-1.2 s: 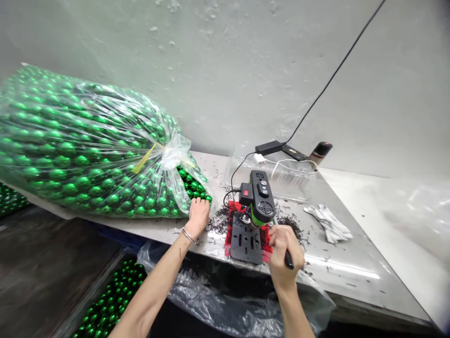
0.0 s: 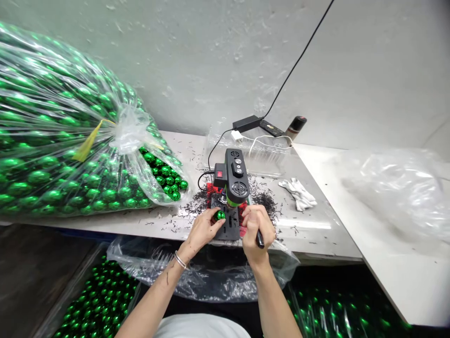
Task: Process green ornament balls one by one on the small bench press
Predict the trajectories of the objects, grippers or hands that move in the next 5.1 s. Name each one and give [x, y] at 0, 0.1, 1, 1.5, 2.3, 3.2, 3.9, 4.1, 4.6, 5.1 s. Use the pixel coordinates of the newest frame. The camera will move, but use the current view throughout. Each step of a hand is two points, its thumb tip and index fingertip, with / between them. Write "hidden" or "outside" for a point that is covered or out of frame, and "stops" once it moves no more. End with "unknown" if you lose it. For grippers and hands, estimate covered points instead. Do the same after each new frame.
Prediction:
black press lever handle: [258, 235] [258, 235] [249, 241] [265, 227] [262, 234] [261, 236] [260, 238] [257, 240] [249, 243] [259, 238]
left hand: [223, 220]/[222, 210] [224, 220]/[224, 210] [229, 221]/[226, 212] [226, 222]/[224, 213] [183, 187]/[189, 189] [224, 218]/[223, 210] stops
right hand: [252, 215]/[244, 228] [252, 215]/[244, 228] [246, 230]/[238, 233] [256, 209]/[248, 224] [256, 216]/[247, 227] [254, 221]/[245, 229] [252, 223]/[245, 231] [249, 226]/[243, 235] [246, 236]/[238, 240] [252, 222]/[244, 232]

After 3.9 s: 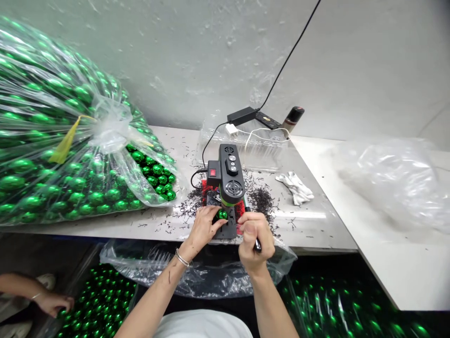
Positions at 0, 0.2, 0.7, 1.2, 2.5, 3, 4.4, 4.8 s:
black press lever handle: [256, 240] [253, 242] [244, 243] [254, 240] [255, 238] [254, 239] hidden [260, 232]
green ornament ball: hidden hidden hidden hidden [194, 200] [219, 214] [222, 214] [217, 248]
left hand: [224, 218]/[223, 210] [223, 218]/[222, 210] [224, 219]/[223, 210] [222, 218]/[220, 209] [193, 198]/[195, 193] [220, 216]/[218, 207] [223, 217]/[222, 209] [219, 254]/[218, 236]
right hand: [247, 224]/[240, 232] [244, 227]/[238, 236] [242, 236]/[234, 240] [247, 223]/[239, 234] stops

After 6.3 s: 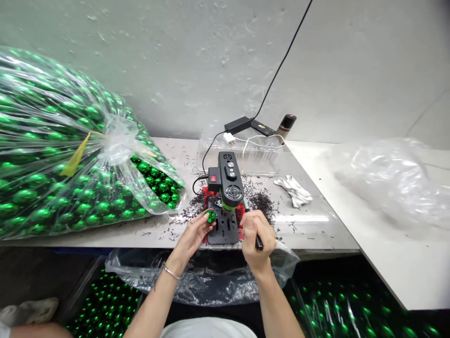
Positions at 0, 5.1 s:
black press lever handle: [257, 238] [261, 225]
left hand: [211, 215]/[211, 210] [188, 216]/[195, 207]
right hand: [249, 220]/[244, 236] [211, 256]/[202, 240]

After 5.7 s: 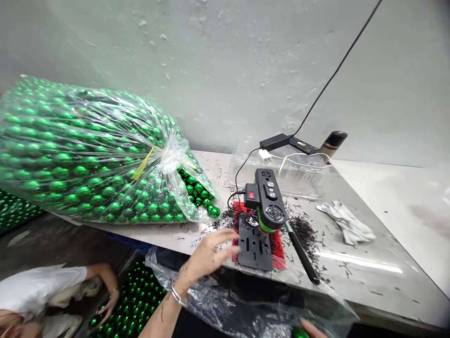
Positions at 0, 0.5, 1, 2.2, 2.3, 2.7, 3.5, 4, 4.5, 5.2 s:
black press lever handle: [304, 258] [304, 258] [304, 258] [301, 258] [300, 257] [305, 267] [287, 278] [281, 275] [307, 271] [303, 273]
green ornament ball: [214, 212] [216, 212] [222, 219] [251, 238] [252, 242] [252, 242] [256, 242] [256, 240] [253, 282] hidden
left hand: [236, 247]/[241, 237] [214, 218]/[219, 208] [220, 215]/[224, 212] [251, 243]/[249, 233] [253, 245]/[251, 235] [255, 246]/[252, 235] [258, 247]/[255, 235] [258, 246]/[255, 235] [257, 291]/[255, 271] [212, 214]/[212, 216]

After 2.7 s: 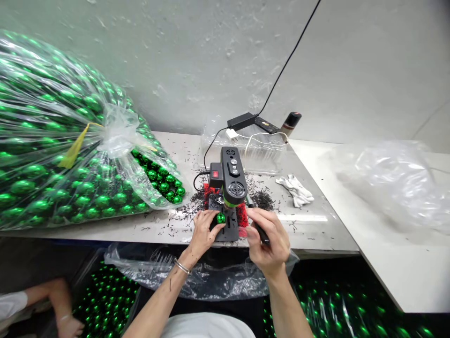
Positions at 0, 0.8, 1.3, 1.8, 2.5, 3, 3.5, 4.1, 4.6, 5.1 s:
black press lever handle: [260, 232] [248, 244] [243, 243] [262, 235] [259, 237] [258, 238] [258, 238] [254, 242] [247, 243] [264, 230]
green ornament ball: [221, 219] [224, 218] [225, 216] [221, 253] hidden hidden hidden hidden hidden hidden
green ornament ball: hidden hidden hidden hidden hidden [175, 195] [216, 214] [224, 216] [225, 218] [215, 233]
left hand: [223, 221]/[221, 213] [226, 222]/[224, 212] [227, 221]/[224, 211] [225, 260]/[223, 243] [180, 199]/[180, 200] [180, 193]/[184, 187] [220, 216]/[218, 208] [227, 221]/[224, 211] [227, 221]/[224, 212] [222, 236]/[221, 225]
right hand: [248, 228]/[247, 212] [245, 236]/[237, 240] [241, 234]/[234, 241] [253, 212]/[247, 229] [251, 218]/[245, 235] [250, 218]/[245, 235] [251, 219]/[245, 235] [249, 225]/[241, 237] [244, 234]/[236, 239] [254, 211]/[248, 228]

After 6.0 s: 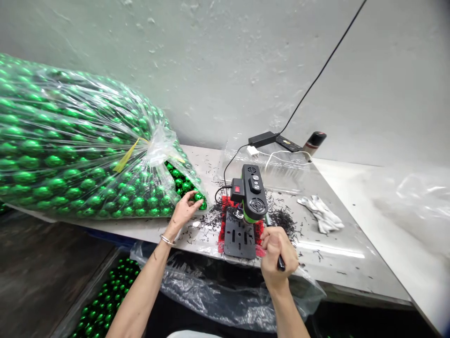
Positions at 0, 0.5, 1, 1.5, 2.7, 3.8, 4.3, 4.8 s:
black press lever handle: [278, 257] [281, 255] [282, 256] [268, 262] [284, 252] [281, 256] stops
green ornament ball: [199, 199] [221, 221] [239, 231] [242, 233] [232, 280] hidden hidden hidden
green ornament ball: hidden hidden hidden hidden hidden [211, 217] [235, 226] [239, 234]
left hand: [202, 200]/[199, 193] [221, 219]/[222, 212] [241, 235]/[240, 225] [245, 238]/[242, 227] [240, 297]/[236, 268] [209, 212]/[212, 212] [237, 229]/[236, 221] [240, 238]/[240, 229]
right hand: [271, 237]/[264, 253] [274, 233]/[265, 248] [273, 233]/[265, 247] [265, 250]/[256, 257] [276, 228]/[267, 246] [273, 233]/[264, 248] [271, 235]/[263, 249] [271, 237]/[263, 251]

